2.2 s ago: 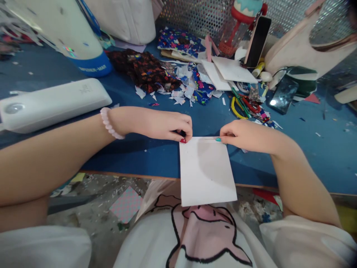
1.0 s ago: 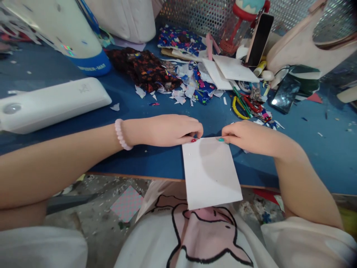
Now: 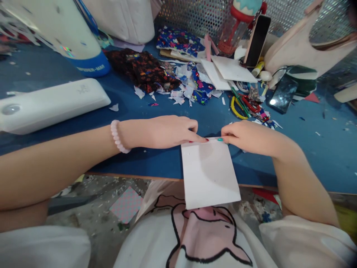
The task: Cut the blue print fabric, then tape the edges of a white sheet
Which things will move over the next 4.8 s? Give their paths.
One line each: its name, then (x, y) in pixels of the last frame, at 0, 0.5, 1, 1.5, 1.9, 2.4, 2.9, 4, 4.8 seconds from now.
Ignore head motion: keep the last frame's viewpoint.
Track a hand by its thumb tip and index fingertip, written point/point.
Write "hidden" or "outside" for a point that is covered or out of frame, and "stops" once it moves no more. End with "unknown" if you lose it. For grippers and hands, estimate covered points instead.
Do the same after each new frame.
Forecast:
white square sheet: (209, 172) (209, 173) (210, 174) (213, 173) (211, 169) (197, 168) stops
left hand: (191, 140)/(206, 145) (196, 142)/(198, 141) (194, 142)/(202, 146) (193, 143)/(204, 142) (206, 142)/(207, 145) (194, 135)/(208, 136) (192, 137)/(206, 137) (194, 138)/(207, 138) (195, 139)/(205, 138)
right hand: (223, 138)/(228, 145) (223, 138)/(228, 145) (223, 138)/(233, 145) (227, 133)/(230, 141) (227, 123)/(228, 132) (222, 134)/(225, 141) (221, 135)/(225, 141) (225, 134)/(228, 141) (225, 134)/(227, 142)

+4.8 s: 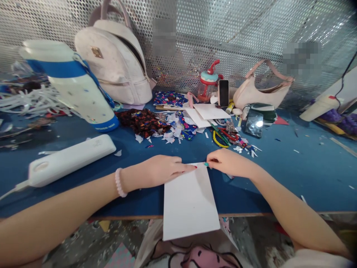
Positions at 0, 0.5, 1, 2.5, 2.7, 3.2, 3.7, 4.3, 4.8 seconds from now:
white square sheet: (190, 201) (190, 201) (190, 201) (189, 155) stops
left hand: (184, 171)/(194, 169) (183, 171)/(194, 169) (184, 172)/(195, 169) (185, 150)/(184, 147) (185, 149)/(185, 149) (186, 153)/(185, 152) stops
right hand: (210, 163)/(213, 170) (211, 164)/(214, 170) (211, 164)/(214, 171) (221, 141)/(221, 143) (220, 139)/(223, 140) (220, 141)/(225, 142) (223, 143)/(223, 141) (223, 144)/(220, 139) (222, 144)/(217, 139)

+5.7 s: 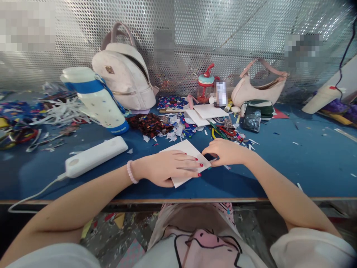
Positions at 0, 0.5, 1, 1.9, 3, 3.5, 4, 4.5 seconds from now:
green utility knife: (218, 131) (219, 129) (219, 125) (214, 129) (209, 134) (239, 199) (234, 196) (237, 193)
left hand: (181, 184)/(198, 177) (182, 200)/(199, 181) (183, 197)/(199, 180) (183, 197)/(200, 178) (185, 186)/(202, 172) (187, 187)/(202, 174) (187, 186)/(204, 173) (188, 186)/(204, 172)
right hand: (209, 165)/(202, 159) (218, 134)/(218, 133) (223, 130)/(221, 127) (217, 131)/(216, 134) (222, 128)/(213, 127) (219, 178)/(217, 178) (214, 179)/(215, 181) (215, 175)/(212, 175)

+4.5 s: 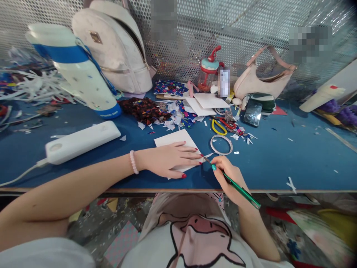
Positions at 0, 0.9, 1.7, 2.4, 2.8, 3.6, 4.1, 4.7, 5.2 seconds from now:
white square sheet: (178, 152) (179, 152) (179, 152) (179, 152) (179, 152) (178, 152) (178, 152) (182, 172) (185, 173)
green utility knife: (235, 185) (237, 185) (232, 189) (238, 193) (244, 192) (229, 183) (226, 184) (221, 200) (218, 198)
left hand: (185, 177)/(202, 164) (186, 179)/(203, 162) (188, 178)/(204, 161) (187, 177)/(203, 161) (188, 177)/(203, 161) (181, 175)/(201, 167) (183, 181)/(201, 171) (183, 196)/(201, 180) (183, 195)/(200, 182)
right hand: (214, 167)/(211, 167) (215, 166)/(208, 163) (216, 169)/(206, 166) (220, 172)/(210, 169) (223, 172)/(214, 170) (214, 168)/(212, 160) (212, 171)/(209, 159) (208, 187)/(204, 184) (207, 188)/(203, 181)

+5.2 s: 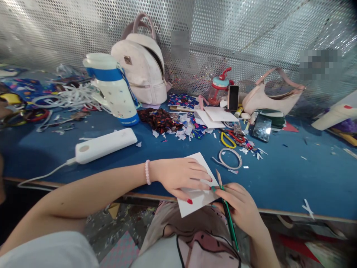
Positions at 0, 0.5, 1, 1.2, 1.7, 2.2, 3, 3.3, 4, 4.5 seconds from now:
white square sheet: (194, 184) (196, 185) (196, 184) (196, 184) (196, 184) (196, 183) (199, 173) (201, 167) (195, 145) (196, 152)
green utility knife: (228, 214) (228, 213) (228, 212) (228, 212) (229, 212) (229, 211) (230, 206) (231, 204) (249, 180) (252, 151)
left hand: (193, 206)/(209, 194) (191, 214)/(209, 198) (192, 212)/(208, 198) (192, 212)/(207, 197) (186, 217)/(208, 199) (187, 218)/(209, 204) (199, 193)/(201, 193) (197, 181)/(201, 187) (189, 128)/(187, 130) (187, 130)/(189, 134)
right hand: (216, 201)/(212, 193) (217, 200)/(212, 192) (217, 200)/(213, 192) (217, 199)/(214, 192) (217, 199)/(213, 192) (218, 198)/(214, 191) (220, 193)/(216, 186) (222, 192)/(217, 183) (249, 175)/(240, 165) (246, 141)/(241, 141)

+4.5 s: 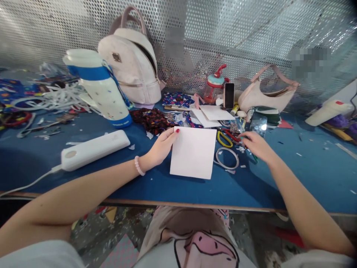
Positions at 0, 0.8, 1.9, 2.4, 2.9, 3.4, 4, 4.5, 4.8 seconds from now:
white square sheet: (193, 153) (189, 153) (199, 162) stops
thin white tape roll: (227, 159) (223, 155) (208, 152) hidden hidden hidden (210, 154) (218, 147) (220, 147)
left hand: (183, 131)/(185, 134) (179, 133)/(179, 123) unknown
right hand: (244, 139)/(238, 139) (224, 154)/(222, 156) (203, 157)/(198, 157) (202, 157)/(198, 157) (202, 157)/(198, 158) (202, 156)/(198, 157) (206, 154)/(201, 146) (213, 151)/(210, 141) (214, 152)/(211, 142)

